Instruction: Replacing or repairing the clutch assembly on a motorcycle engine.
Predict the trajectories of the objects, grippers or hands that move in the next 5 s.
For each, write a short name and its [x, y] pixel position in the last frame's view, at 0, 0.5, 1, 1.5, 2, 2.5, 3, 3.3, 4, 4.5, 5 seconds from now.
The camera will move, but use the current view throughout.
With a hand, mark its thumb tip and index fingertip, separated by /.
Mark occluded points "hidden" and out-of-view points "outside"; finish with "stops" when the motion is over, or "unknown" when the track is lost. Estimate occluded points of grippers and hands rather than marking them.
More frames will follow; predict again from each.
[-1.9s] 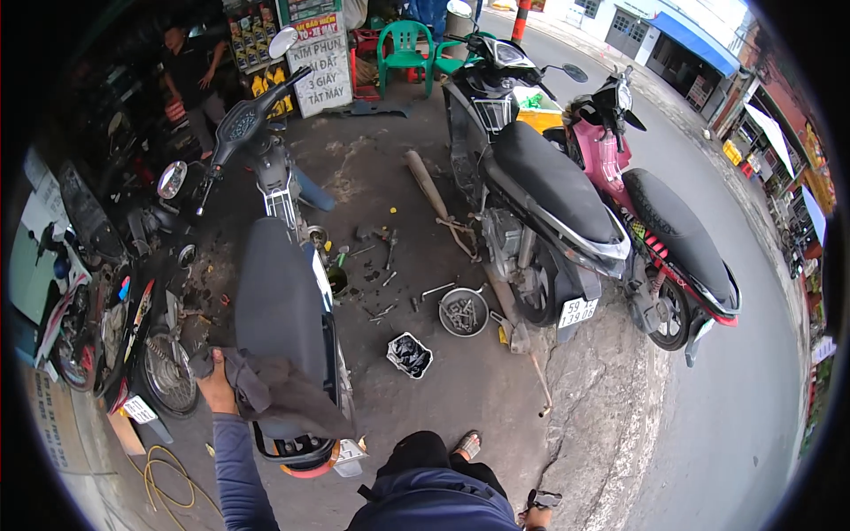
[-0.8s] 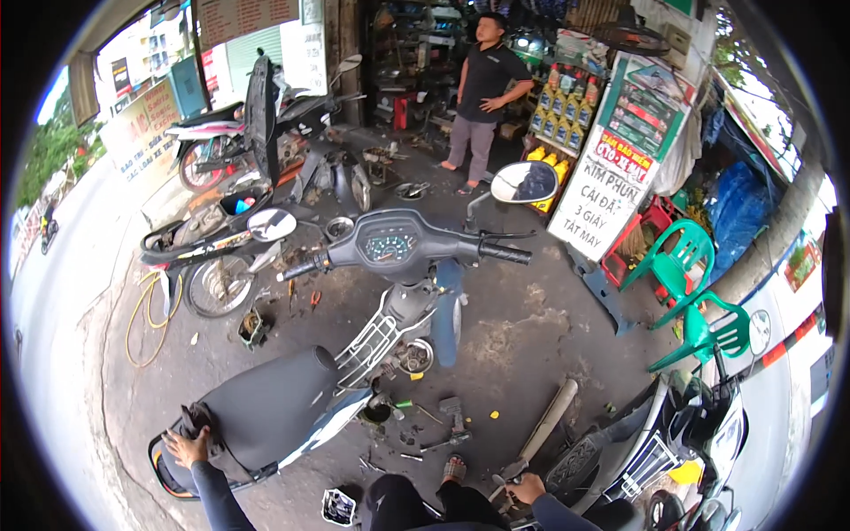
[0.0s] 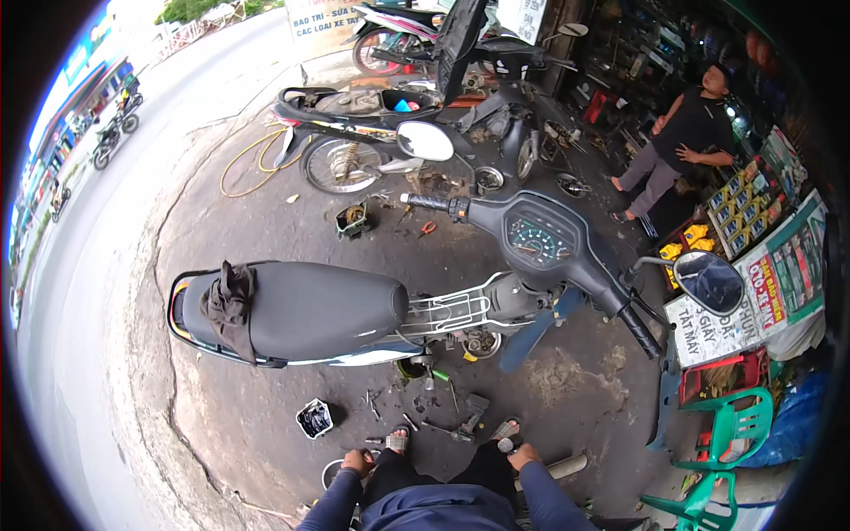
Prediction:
metal-handled hammer: [507, 447] [546, 439] [490, 408] [460, 360] [440, 348] stops
left hand: [374, 462]/[371, 460] [416, 479]/[411, 471] [407, 475]/[404, 469] [405, 386]/[402, 385] [401, 360]/[405, 353] [395, 351]/[398, 346] stops
right hand: [511, 455]/[519, 451] [554, 450]/[557, 446] [499, 419]/[501, 410] [452, 364]/[456, 366] [437, 350]/[439, 347] stops

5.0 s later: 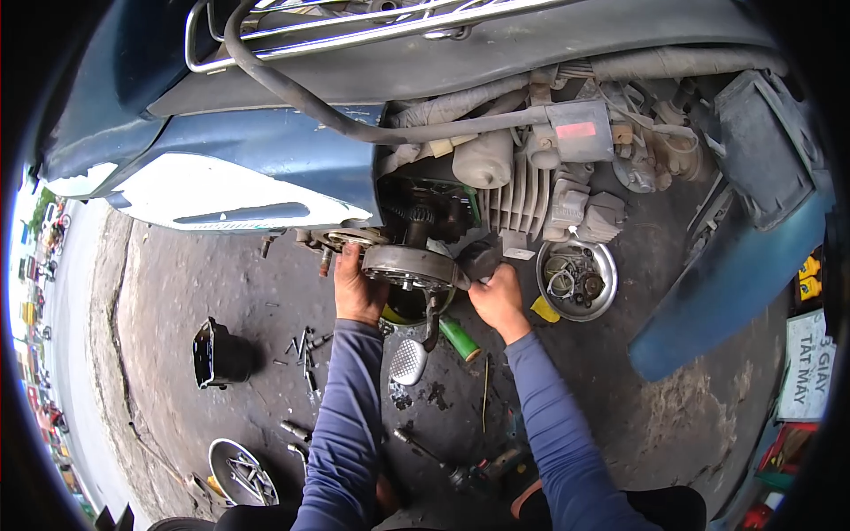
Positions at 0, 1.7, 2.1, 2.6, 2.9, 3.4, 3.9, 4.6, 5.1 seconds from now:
metal-handled hammer: [478, 265] [533, 293] [528, 339] [568, 374] [568, 374] [568, 374] [568, 374] [568, 372] [502, 298]
cordless impact driver: [486, 471] [486, 471] [486, 471] [515, 443] [518, 453] [593, 446] [650, 447] [632, 473] [632, 473]
long socket extension: [417, 447] [417, 447] [417, 447] [417, 447] [417, 447] [475, 435] [397, 451] stops
small metal washer: hidden [379, 283] [386, 303] [557, 304] hidden hidden hidden hidden hidden
left hand: [346, 242]/[365, 228] [392, 284]/[387, 284] [380, 307]/[378, 303] [560, 310]/[557, 303] [503, 382]/[509, 368] [459, 435]/[466, 428] [386, 388]/[381, 377] [371, 266]/[369, 263] [354, 239]/[362, 224]
right hand: [464, 276]/[468, 272] [510, 302]/[514, 311] [534, 353]/[540, 344] [484, 482]/[474, 474] [498, 468]/[491, 457] [594, 461]/[577, 455] [647, 469]/[657, 447] [577, 384]/[583, 365] [501, 314]/[510, 315]

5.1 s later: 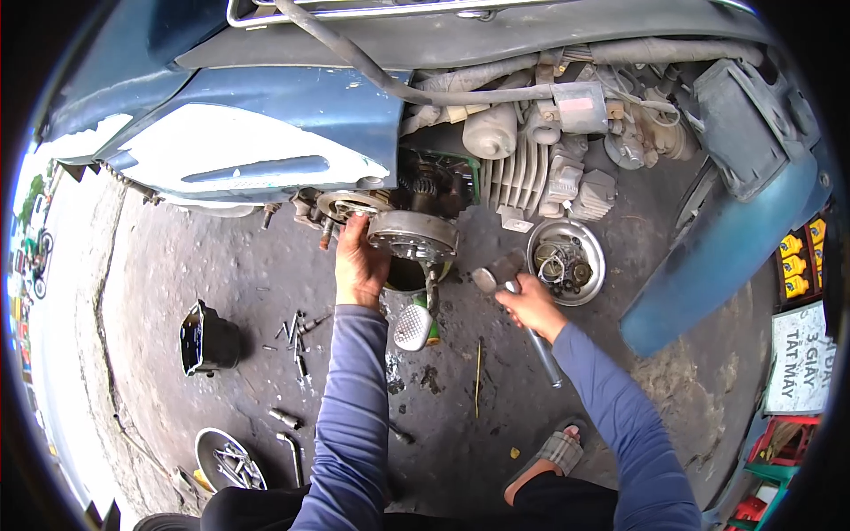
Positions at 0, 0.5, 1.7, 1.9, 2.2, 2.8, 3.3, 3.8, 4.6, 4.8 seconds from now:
metal-handled hammer: [502, 277] [483, 236] [492, 242] [495, 245] [497, 248] [494, 257] [491, 260] [507, 247] [489, 249] [487, 253]
left hand: [360, 215]/[367, 203] [354, 210]/[368, 201] [373, 214]/[370, 198] [372, 208]/[368, 196] [372, 207]/[369, 192] [387, 202]/[379, 187] [384, 200]/[373, 186] [380, 204]/[374, 190] [360, 217]/[367, 203] [362, 230]/[359, 209]
right hand: [499, 297]/[508, 298] [467, 247]/[477, 251] [472, 254]/[485, 269] [482, 251]/[494, 266] [476, 255]/[492, 270] [489, 247]/[508, 259] [491, 246]/[506, 263] [490, 251]/[502, 270] [463, 265]/[466, 266] [472, 266]/[479, 265]

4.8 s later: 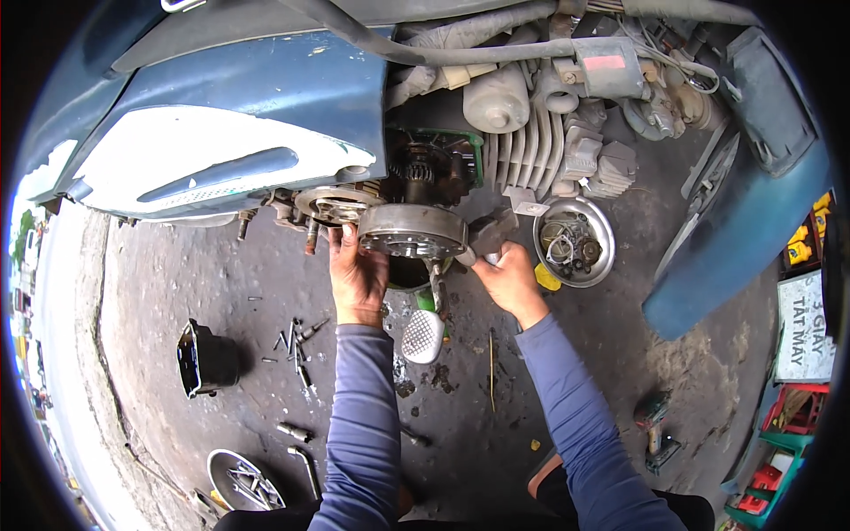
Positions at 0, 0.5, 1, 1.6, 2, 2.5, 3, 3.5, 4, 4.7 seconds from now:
metal-handled hammer: [487, 240] [541, 304] [569, 361] stops
left hand: [347, 229]/[341, 206] [362, 226]/[359, 202] [380, 196]/[362, 180] [391, 198]/[378, 171] [399, 210]/[377, 176] [394, 206]/[381, 184] [376, 208]/[365, 186] [377, 205]/[366, 197] [385, 263]/[381, 255] [386, 274]/[374, 251]
right hand: [472, 256]/[479, 254] [536, 323]/[546, 317] [502, 247]/[530, 202] [444, 194]/[458, 194] [467, 201]/[486, 197] [465, 199]/[467, 191] [450, 206]/[453, 201] [517, 367]/[523, 364] [473, 288]/[475, 252] [479, 276]/[484, 243]

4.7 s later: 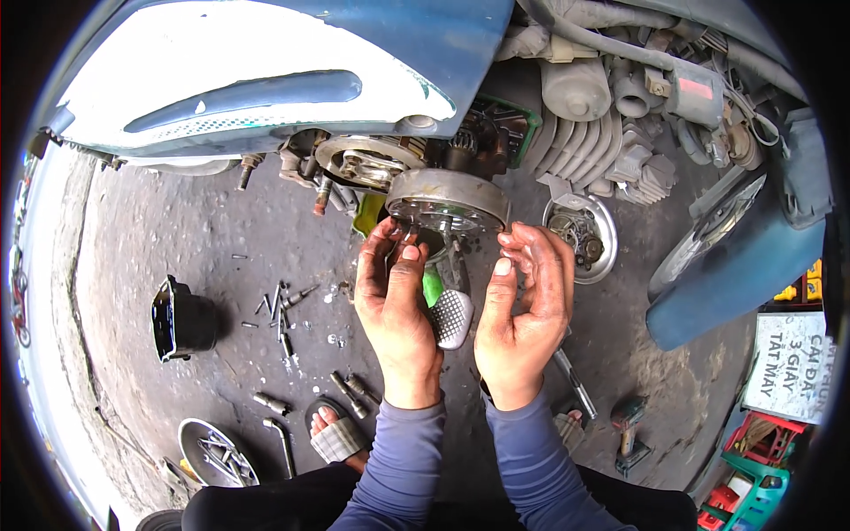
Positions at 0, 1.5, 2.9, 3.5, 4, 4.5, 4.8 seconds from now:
left hand: [404, 247]/[389, 219] [425, 226]/[416, 208] [367, 239]/[372, 236] [518, 384]/[538, 356] [650, 397]/[663, 376] [724, 301]/[725, 281] [738, 279]/[732, 260]
right hand: [509, 262]/[520, 228] [469, 237]/[494, 193] [577, 420]/[580, 395] [669, 401]/[667, 404] outside [697, 443]/[691, 453] [754, 328]/[756, 330]

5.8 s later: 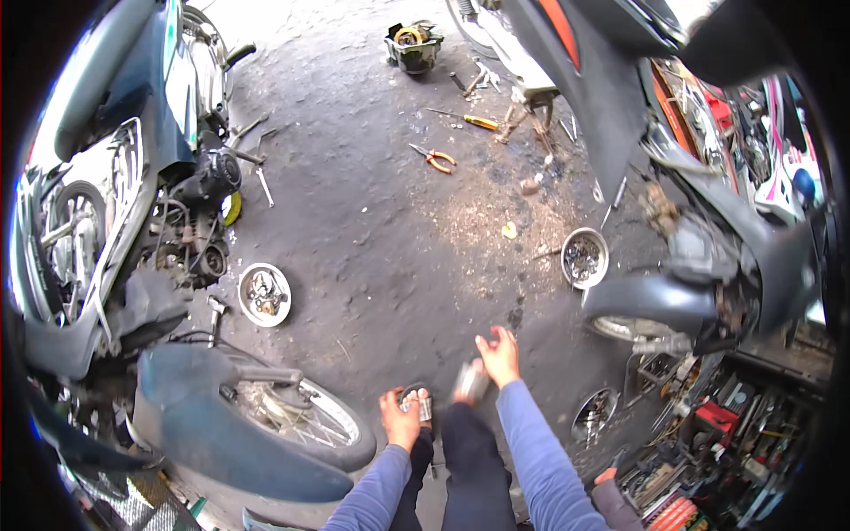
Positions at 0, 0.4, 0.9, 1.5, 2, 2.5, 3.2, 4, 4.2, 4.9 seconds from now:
dark grey rag: hidden hidden hidden hidden hidden hidden hidden hidden [109, 172] [147, 173]
yellow-handled screwdriver: [474, 121] [474, 121] [483, 192] [453, 440] [426, 495] [294, 459] [196, 366] [120, 271] [116, 217] [167, 256]
left hand: [415, 400]/[401, 389] [354, 346]/[340, 339] [414, 363]/[397, 357] [440, 465]/[428, 446] outside/[308, 522] [182, 454]/[181, 454] [79, 216]/[79, 201] unknown
right hand: [479, 338]/[495, 327] [481, 151]/[490, 139] [478, 217]/[488, 219] [453, 437]/[457, 425] [439, 492]/[441, 482] [318, 462]/[322, 452] [207, 377]/[210, 376] [129, 280]/[134, 278] [119, 225]/[126, 222] [176, 273]/[181, 267]

